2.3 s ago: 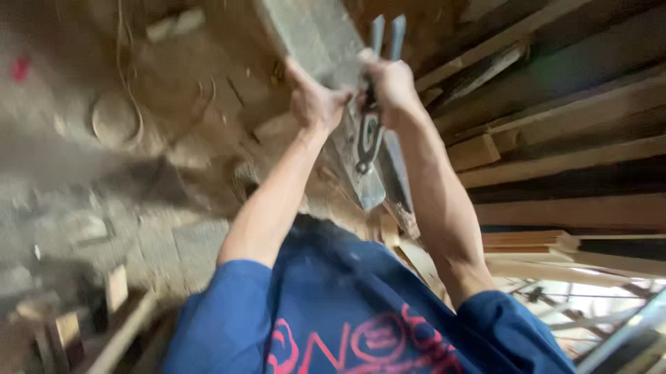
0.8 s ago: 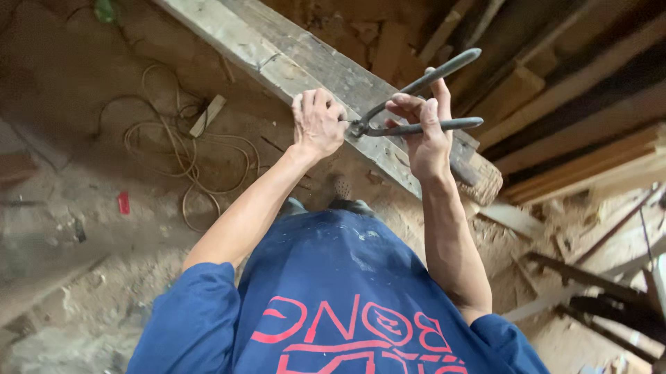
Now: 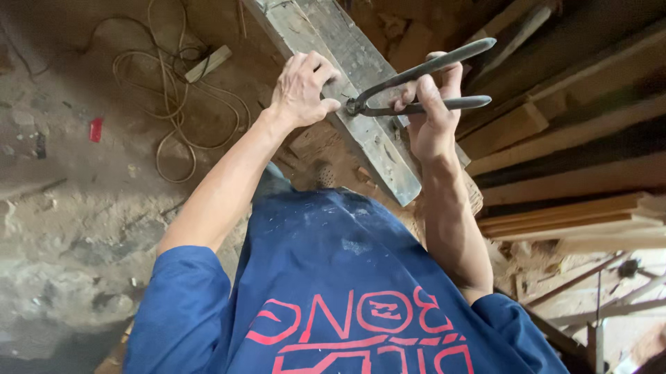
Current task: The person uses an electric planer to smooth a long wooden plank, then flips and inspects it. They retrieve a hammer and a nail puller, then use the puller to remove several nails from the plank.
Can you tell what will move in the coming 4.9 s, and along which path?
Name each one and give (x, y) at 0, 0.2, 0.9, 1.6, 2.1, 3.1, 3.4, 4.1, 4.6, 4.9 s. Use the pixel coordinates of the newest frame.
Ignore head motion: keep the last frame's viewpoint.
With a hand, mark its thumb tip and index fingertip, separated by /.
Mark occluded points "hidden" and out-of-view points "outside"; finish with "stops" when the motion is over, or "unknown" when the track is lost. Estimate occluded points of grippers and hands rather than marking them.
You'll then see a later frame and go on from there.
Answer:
long-handled steel nail pincers: (411, 91) (402, 87) (358, 57) (434, 97) (392, 91) (404, 80) (403, 82) (359, 68) (367, 80) (370, 97)
left hand: (336, 108)/(336, 76) (332, 112)/(336, 55) (331, 111)/(334, 55) (333, 110)/(334, 55) (338, 101)/(336, 69) (339, 100)/(335, 94) (331, 108)/(322, 45) (328, 110)/(321, 44) (334, 110)/(321, 46) (336, 106)/(324, 60)
right hand: (425, 79)/(430, 62) (422, 77)/(426, 59) (356, 45)/(376, 41) (486, 76)/(467, 80) (416, 71)/(405, 76) (426, 52)/(406, 45) (416, 75)/(422, 39) (349, 58)/(370, 43) (367, 55)/(363, 63) (379, 62)/(369, 74)

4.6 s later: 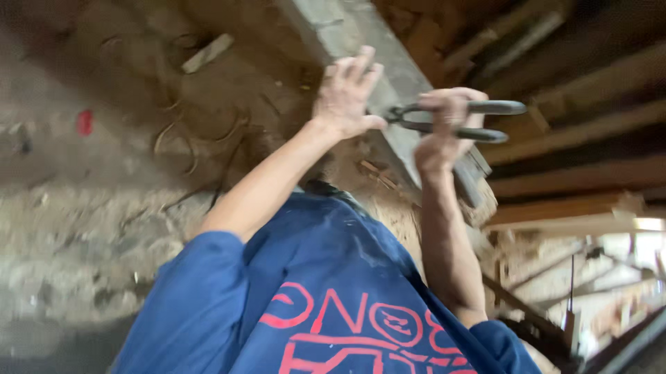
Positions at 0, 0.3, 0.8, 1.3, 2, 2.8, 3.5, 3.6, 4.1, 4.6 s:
long-handled steel nail pincers: (447, 118) (450, 134) (288, 132) (125, 140) (133, 53) (86, 49) (322, 108) (385, 131) (478, 130) (487, 85)
long steel nail: hidden hidden hidden hidden hidden hidden (250, 93) (319, 93) (411, 84) (412, 83)
left hand: (382, 127)/(375, 64) (384, 123)/(376, 79) (252, 121)/(273, 127) (72, 114)/(46, 130) (150, 98)/(151, 103) (81, 70)/(99, 74) (266, 102)/(268, 99) (324, 104)/(326, 104) (421, 78)/(415, 80) (422, 79)/(414, 76)
right hand: (455, 98)/(442, 99) (467, 105)/(451, 113) (261, 142)/(258, 134) (104, 141)/(123, 146) (143, 55)/(129, 38) (85, 76)/(96, 71) (318, 142)/(329, 93) (378, 162)/(398, 114) (465, 156)/(492, 107) (475, 107)/(491, 52)

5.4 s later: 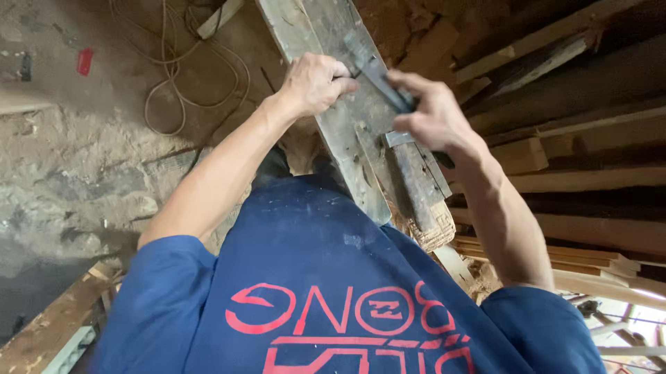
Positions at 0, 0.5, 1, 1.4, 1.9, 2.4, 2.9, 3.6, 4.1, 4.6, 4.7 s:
long-handled steel nail pincers: (395, 97) (404, 86) (429, 74) (402, 71) (393, 86) (397, 86) (368, 129) (382, 132) (379, 165) (393, 113) (412, 104)
long steel nail: (347, 83) (351, 75) (349, 64) (346, 71) (347, 75) (348, 70) (344, 65) (331, 72) (316, 83) (315, 57) (320, 52)
left hand: (357, 77)/(351, 79) (353, 82)/(348, 81) (353, 68)/(351, 69) (353, 76)/(347, 74) (347, 87)/(346, 84) (348, 83)/(345, 79) (360, 54)/(337, 71) (336, 52)/(328, 78) (318, 65)/(330, 80) (315, 36)/(325, 50) (319, 43)/(326, 59)
right hand: (404, 110)/(388, 52) (414, 111)/(415, 42) (430, 112)/(435, 43) (414, 112)/(409, 41) (408, 103)/(408, 37) (407, 116)/(409, 54) (343, 156)/(377, 110) (367, 160)/(382, 115) (380, 179)/(350, 149) (383, 132)/(407, 85) (416, 105)/(423, 83)

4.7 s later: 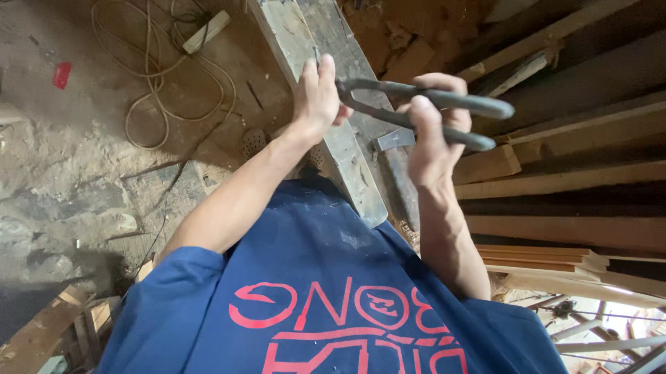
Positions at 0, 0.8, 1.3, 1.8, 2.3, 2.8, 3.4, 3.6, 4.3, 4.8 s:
long-handled steel nail pincers: (408, 107) (368, 99) (350, 93) (354, 72) (317, 21) (383, 89) (316, 11) outside (377, 38) (226, 18)
long steel nail: (318, 64) (287, 52) (288, 52) (268, 19) (265, 14) hidden hidden hidden (254, 41) outside
left hand: (319, 56)/(324, 71) (311, 50)/(288, 54) (311, 49)/(289, 52) (322, 29)/(250, 7) (324, 27)/(264, 14) (316, 32)/(255, 7) (318, 33)/(266, 23) (319, 23)/(255, 5) (286, 24)/(271, 33) outside
right hand: (416, 104)/(420, 85) (369, 105)/(408, 50) (344, 68)/(347, 67) (355, 35)/(352, 43) outside/(307, 10) (378, 97)/(372, 53) outside/(306, 4) outside (420, 36)/(391, 18) (251, 54)/(245, 18)

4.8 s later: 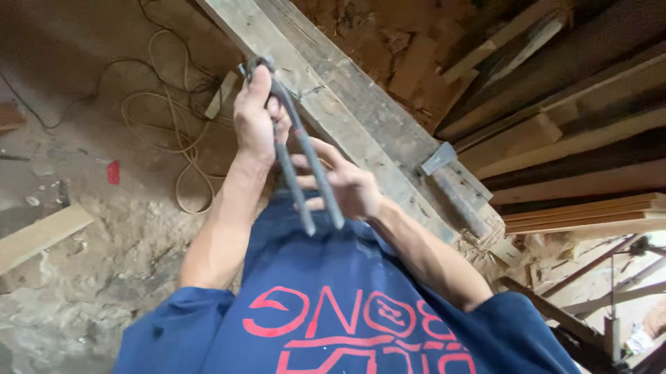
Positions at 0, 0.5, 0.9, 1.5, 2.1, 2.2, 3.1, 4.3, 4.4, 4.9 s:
long-handled steel nail pincers: (296, 145) (378, 67) (351, 47) outside (330, 16) outside (338, 83) (351, 74) (350, 57) (366, 53)
long steel nail: (246, 77) (275, 47) (292, 30) (294, 31) (292, 42) (293, 38) (283, 39) (262, 70) (262, 67) (225, 2)
left hand: (257, 71)/(277, 86) (277, 26)/(278, 40) (300, 21)/(301, 23) (304, 28)/(303, 34) (304, 33)/(301, 41) (301, 32)/(299, 35) (284, 13)/(282, 28) (269, 30)/(276, 54) (267, 31)/(279, 55) outside
right hand: (333, 179)/(304, 134) (379, 110)/(376, 34) (350, 88)/(352, 25) (365, 38)/outside (362, 50)/outside (365, 30)/outside (341, 109)/(344, 68) (431, 22)/(358, 20) (416, 59)/(373, 21) (397, 30)/(391, 5)

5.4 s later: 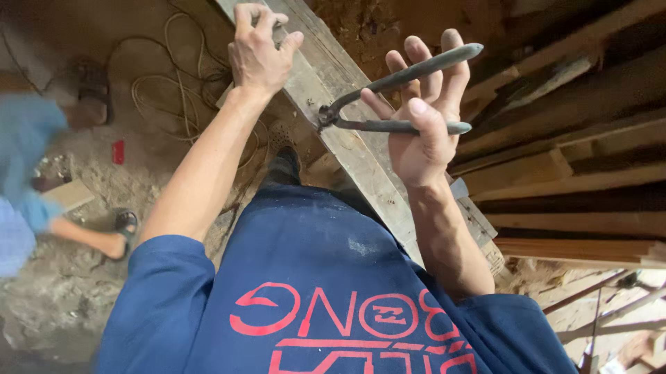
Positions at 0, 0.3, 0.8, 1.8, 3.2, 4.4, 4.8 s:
long-handled steel nail pincers: (395, 103) (359, 87) (319, 71) outside (354, 119) outside outside
long steel nail: (275, 29) (281, 28) hidden hidden (272, 8) (278, 29) (270, 23)
left hand: (299, 35)/(278, 22) (303, 36)/(282, 22) outside outside/(219, 6) outside (276, 15)/(282, 27) (271, 13)/(277, 19)
right hand: (417, 109)/(455, 41) (364, 96)/(421, 12) (317, 28)/(329, 25) outside (359, 148)/(343, 87) outside outside

